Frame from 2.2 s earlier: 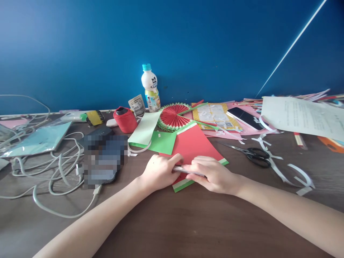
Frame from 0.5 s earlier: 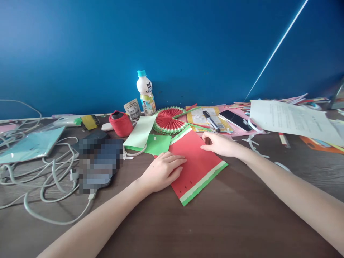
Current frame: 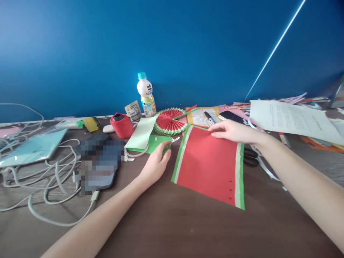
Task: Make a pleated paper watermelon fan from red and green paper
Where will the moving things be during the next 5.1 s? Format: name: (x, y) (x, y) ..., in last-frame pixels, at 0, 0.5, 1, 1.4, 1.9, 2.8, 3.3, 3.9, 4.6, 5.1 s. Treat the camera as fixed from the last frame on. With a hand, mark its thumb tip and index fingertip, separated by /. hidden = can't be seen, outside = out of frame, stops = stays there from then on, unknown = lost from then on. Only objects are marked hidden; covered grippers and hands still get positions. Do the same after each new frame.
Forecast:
red paper sheet with green edges: (209, 165) (185, 183) (191, 188) stops
left hand: (169, 150)/(171, 143) (167, 151)/(169, 153) (162, 156)/(165, 157) (159, 156)/(165, 156) (159, 157)/(166, 158) (159, 156)/(166, 159) (163, 157)/(165, 161) stops
right hand: (211, 135)/(204, 134) (196, 152)/(191, 151) (202, 152)/(202, 153) (204, 150)/(205, 151) (204, 150)/(203, 152) (204, 151)/(197, 154) (206, 151)/(196, 154) (207, 150)/(195, 152) (208, 150)/(198, 151) (207, 150)/(199, 153)

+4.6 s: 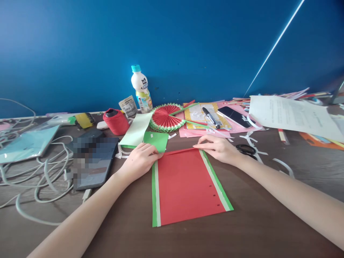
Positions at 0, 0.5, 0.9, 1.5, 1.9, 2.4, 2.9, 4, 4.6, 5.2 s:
left hand: (158, 155)/(161, 157) (158, 155)/(160, 158) (158, 155)/(160, 157) (156, 155)/(160, 157) (152, 154)/(161, 156) (155, 157)/(162, 157) (150, 154)/(162, 150) (147, 154)/(153, 155) (149, 154)/(156, 155) (162, 159)/(168, 154)
right hand: (203, 147)/(193, 149) (203, 147)/(195, 151) (203, 147)/(195, 151) (205, 147)/(195, 151) (207, 147)/(196, 151) (208, 147)/(196, 152) (209, 147)/(197, 152) (210, 145)/(201, 152) (202, 149)/(189, 146) (199, 152)/(187, 153)

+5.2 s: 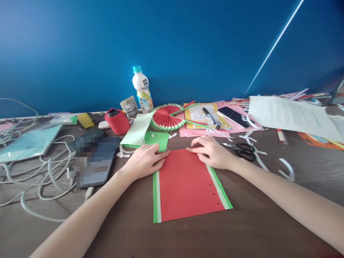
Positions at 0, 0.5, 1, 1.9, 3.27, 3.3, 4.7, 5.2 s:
red paper sheet with green edges: (187, 183) (187, 182) (187, 182) (187, 183) (176, 195) (176, 195) (189, 180) (182, 126)
left hand: (163, 158)/(169, 153) (171, 162)/(168, 158) (175, 165)/(175, 152) (176, 165)/(176, 150) (163, 154)/(166, 151) (163, 154)/(166, 151) (162, 152)/(164, 152) (146, 142)/(153, 138)
right hand: (199, 151)/(187, 153) (197, 152)/(187, 152) (194, 156)/(179, 150) (195, 152)/(184, 150) (198, 149)/(201, 150) (197, 150)/(201, 151) (201, 144)/(201, 147) (211, 135)/(208, 135)

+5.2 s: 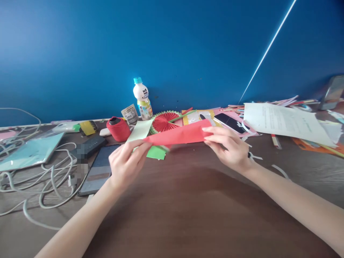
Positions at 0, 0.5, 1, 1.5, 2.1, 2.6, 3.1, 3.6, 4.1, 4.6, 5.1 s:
red paper sheet with green edges: (180, 134) (177, 143) (176, 144) (176, 145) stops
left hand: (146, 150)/(153, 146) (163, 163)/(162, 164) (164, 163)/(161, 164) (165, 161)/(162, 165) (166, 163)/(164, 167) (166, 165)/(165, 169) (166, 166)/(164, 168) (166, 168)/(162, 170) (166, 169)/(162, 170) (166, 168)/(175, 164) (164, 167)/(176, 167)
right hand: (207, 142)/(204, 142) (201, 154)/(197, 155) (200, 157)/(196, 158) (197, 157)/(199, 160) (195, 158)/(202, 158) (195, 159)/(202, 159) (195, 159)/(202, 159) (195, 159)/(202, 159) stops

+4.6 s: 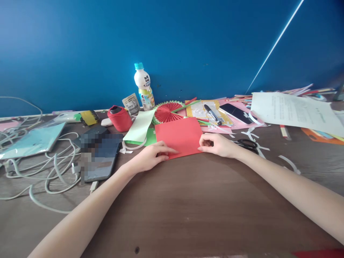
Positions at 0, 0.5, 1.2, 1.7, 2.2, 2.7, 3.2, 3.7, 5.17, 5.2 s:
left hand: (168, 157)/(177, 154) (166, 156)/(179, 156) (165, 156)/(179, 155) (163, 155)/(183, 158) (161, 156)/(184, 155) (162, 157)/(184, 157) (162, 156)/(184, 157) (163, 156)/(184, 156) (175, 160)/(181, 157) (175, 160)/(181, 157)
right hand: (199, 149)/(204, 148) (198, 150)/(202, 149) (199, 151)/(205, 150) (200, 151)/(196, 150) (200, 149)/(188, 156) (202, 149)/(189, 157) (203, 150)/(194, 156) (208, 150)/(200, 154) (194, 156)/(185, 155) (194, 156)/(186, 155)

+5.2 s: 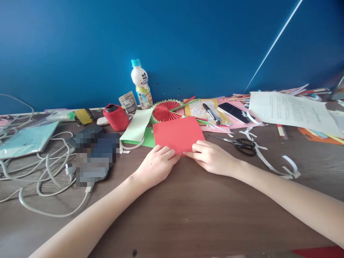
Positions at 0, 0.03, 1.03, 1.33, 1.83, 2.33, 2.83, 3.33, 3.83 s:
red paper sheet with green edges: (178, 135) (178, 135) (187, 146) (190, 162) (186, 173) (187, 176) stops
left hand: (173, 160)/(179, 157) (173, 160)/(179, 157) (171, 137)/(170, 143) (171, 127)/(170, 131) (168, 145)/(172, 148) (169, 147)/(174, 149) (171, 147)/(176, 151) (163, 146)/(166, 148) (160, 146)/(163, 149)
right hand: (193, 157)/(184, 156) (192, 156)/(184, 155) (200, 136)/(196, 140) (195, 126)/(192, 127) (191, 142)/(188, 146) (189, 146)/(186, 148) stops

